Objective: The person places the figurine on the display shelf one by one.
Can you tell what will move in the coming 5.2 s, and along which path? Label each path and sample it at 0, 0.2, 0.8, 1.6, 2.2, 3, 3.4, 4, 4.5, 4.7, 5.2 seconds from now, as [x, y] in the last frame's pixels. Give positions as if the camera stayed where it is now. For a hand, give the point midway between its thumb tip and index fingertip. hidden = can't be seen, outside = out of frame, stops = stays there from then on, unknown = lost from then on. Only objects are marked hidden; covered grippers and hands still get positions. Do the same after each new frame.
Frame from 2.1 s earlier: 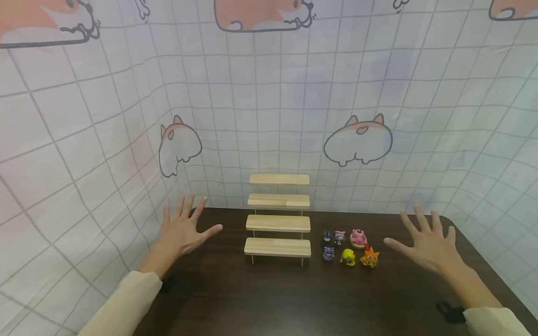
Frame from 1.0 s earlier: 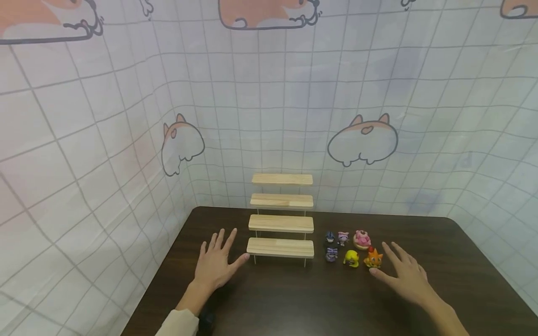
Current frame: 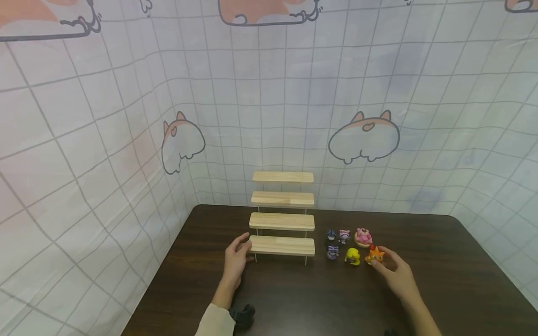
orange and yellow figurine: [375, 255] [375, 254] [375, 254] [379, 252] [378, 247] [359, 241] [340, 239] [318, 235] [298, 231] [290, 228] [277, 222]
right hand: [370, 249] [371, 250] [370, 249] [376, 247] [375, 242] [357, 238] [338, 235] [316, 232] [297, 229] [290, 225] [277, 218]

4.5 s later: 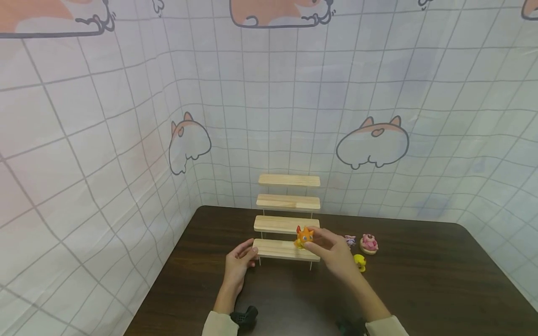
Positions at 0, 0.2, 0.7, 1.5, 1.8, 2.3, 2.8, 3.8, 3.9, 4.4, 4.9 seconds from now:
orange and yellow figurine: [304, 236] [297, 233] [283, 227] [275, 220] [274, 218] [271, 216] [269, 217] stops
right hand: [303, 233] [297, 229] [283, 222] [274, 216] [272, 213] [270, 212] [268, 213] stops

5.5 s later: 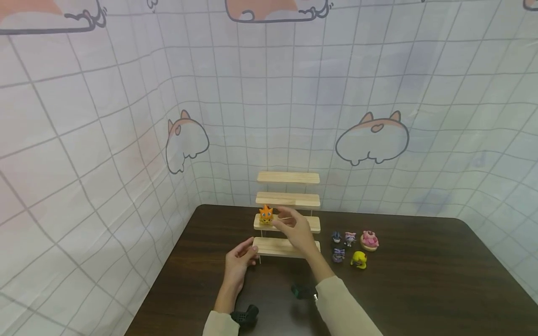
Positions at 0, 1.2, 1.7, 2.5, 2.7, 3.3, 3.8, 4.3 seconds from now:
right hand: [274, 213] [337, 233] [355, 234] [359, 239] [358, 241] [354, 250] stops

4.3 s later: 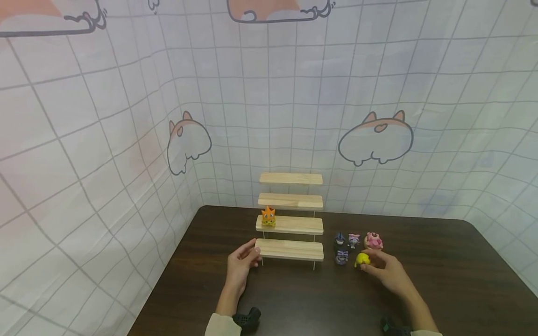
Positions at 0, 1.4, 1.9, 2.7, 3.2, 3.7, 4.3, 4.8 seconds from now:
round yellow figurine: [363, 260] [366, 252] [364, 249] [349, 244] [331, 247] [309, 253] [300, 228] [297, 217]
right hand: [357, 256] [359, 245] [359, 241] [344, 239] [326, 242] [306, 246] [297, 223] [295, 211]

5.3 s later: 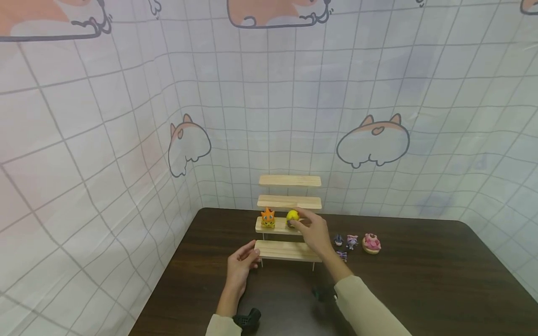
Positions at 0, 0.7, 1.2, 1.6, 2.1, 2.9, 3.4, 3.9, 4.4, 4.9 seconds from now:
right hand: [290, 212] [287, 212] [287, 212] [287, 212] [287, 212] [300, 220] [335, 229] [347, 233] [344, 241] [338, 247]

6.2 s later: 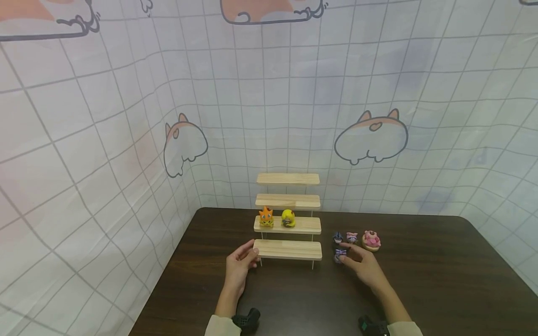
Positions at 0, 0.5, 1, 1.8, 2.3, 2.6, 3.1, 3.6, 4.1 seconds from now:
purple and black figurine: [340, 255] [340, 254] [341, 252] [342, 246] [340, 243] [339, 242] [334, 241] [323, 232] [316, 220]
right hand: [336, 246] [336, 245] [337, 244] [337, 238] [336, 236] [335, 235] [330, 235] [320, 227] [312, 215]

